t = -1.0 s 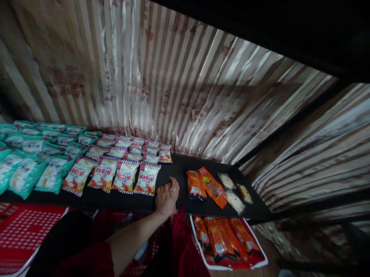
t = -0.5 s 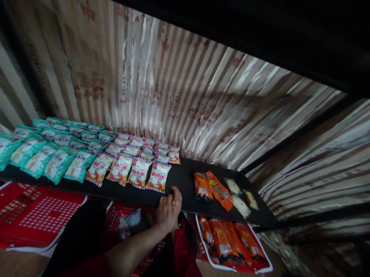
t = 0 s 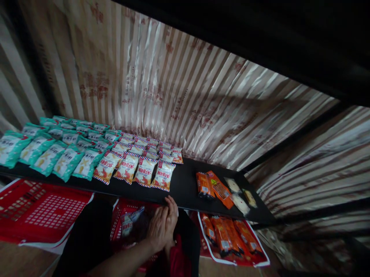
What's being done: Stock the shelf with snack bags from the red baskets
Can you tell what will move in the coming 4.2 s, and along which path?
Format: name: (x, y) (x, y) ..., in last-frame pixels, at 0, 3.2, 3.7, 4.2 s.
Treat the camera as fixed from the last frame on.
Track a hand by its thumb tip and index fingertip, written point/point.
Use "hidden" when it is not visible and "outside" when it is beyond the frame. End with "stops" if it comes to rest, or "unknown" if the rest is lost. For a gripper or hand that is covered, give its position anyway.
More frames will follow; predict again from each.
right hand: (161, 203)/(163, 198) (152, 229)/(148, 232) (149, 230)/(149, 231) (146, 231)/(149, 231)

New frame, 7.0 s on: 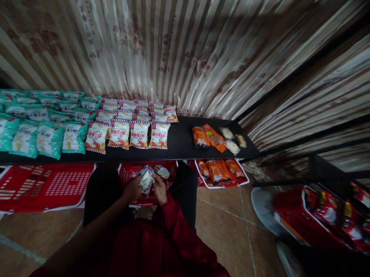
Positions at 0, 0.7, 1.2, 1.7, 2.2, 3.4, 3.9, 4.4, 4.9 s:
white snack bag with striped edges: (147, 180) (149, 182) (160, 175) (163, 173) (166, 164) (175, 146) (181, 136) (178, 125) (175, 120)
left hand: (140, 187)/(143, 176) (145, 177)/(147, 171) (156, 180)/(156, 175) (159, 181)/(159, 176) (163, 172)/(162, 168) (170, 158)/(169, 149) (176, 155)/(175, 144) (177, 149)/(177, 137) (179, 134)/(175, 129)
right hand: (154, 183)/(152, 177) (156, 178)/(150, 177) (167, 172)/(161, 175) (172, 172)/(165, 175) (174, 168)/(171, 164) (181, 152)/(180, 148) (185, 141)/(185, 138) (182, 130)/(181, 129) (179, 125)/(178, 124)

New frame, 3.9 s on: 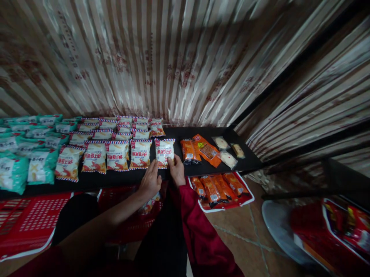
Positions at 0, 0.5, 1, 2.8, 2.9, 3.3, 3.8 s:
white snack bag with striped edges: (165, 152) (162, 140) (160, 134) stops
left hand: (158, 176)/(158, 162) (161, 168)/(161, 154) (163, 150)/(160, 144) (163, 148)/(162, 141) (163, 148)/(162, 142) (165, 160)/(164, 154) (159, 183)/(160, 175)
right hand: (169, 158)/(170, 154) (166, 145)/(167, 143) (163, 140)/(164, 138) unknown

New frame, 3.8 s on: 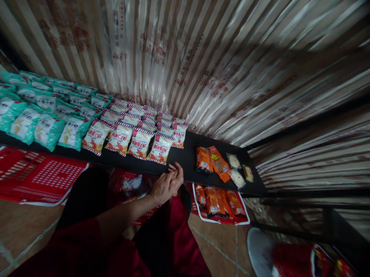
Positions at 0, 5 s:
white snack bag with striped edges: (132, 185) (142, 195)
left hand: (174, 181)/(175, 173) (138, 188)/(137, 189)
right hand: (175, 170)/(176, 163) (153, 196)/(150, 193)

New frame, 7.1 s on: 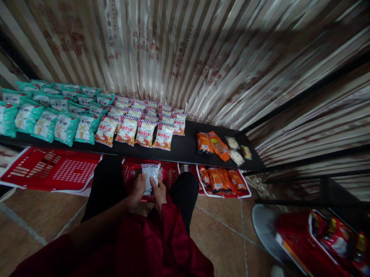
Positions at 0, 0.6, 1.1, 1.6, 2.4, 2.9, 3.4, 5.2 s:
white snack bag with striped edges: (150, 178) (151, 176) (150, 176) (148, 176) (148, 178) (148, 180) (149, 184) (167, 172)

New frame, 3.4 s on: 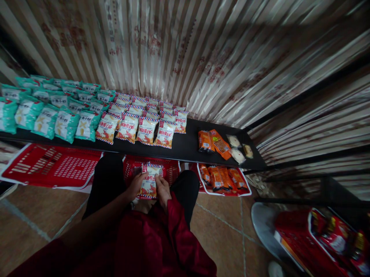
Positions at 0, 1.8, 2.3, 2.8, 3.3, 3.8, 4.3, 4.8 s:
white snack bag with striped edges: (150, 182) (168, 170) (180, 159) (189, 148) (190, 140) (187, 134) (186, 130) (185, 128)
right hand: (156, 175)/(152, 176) (172, 172)/(169, 169) (183, 162)/(181, 159) (191, 151)/(189, 149) (192, 143)/(190, 142) (189, 136)/(189, 134) (188, 133)/(188, 130) (186, 132)/(188, 128)

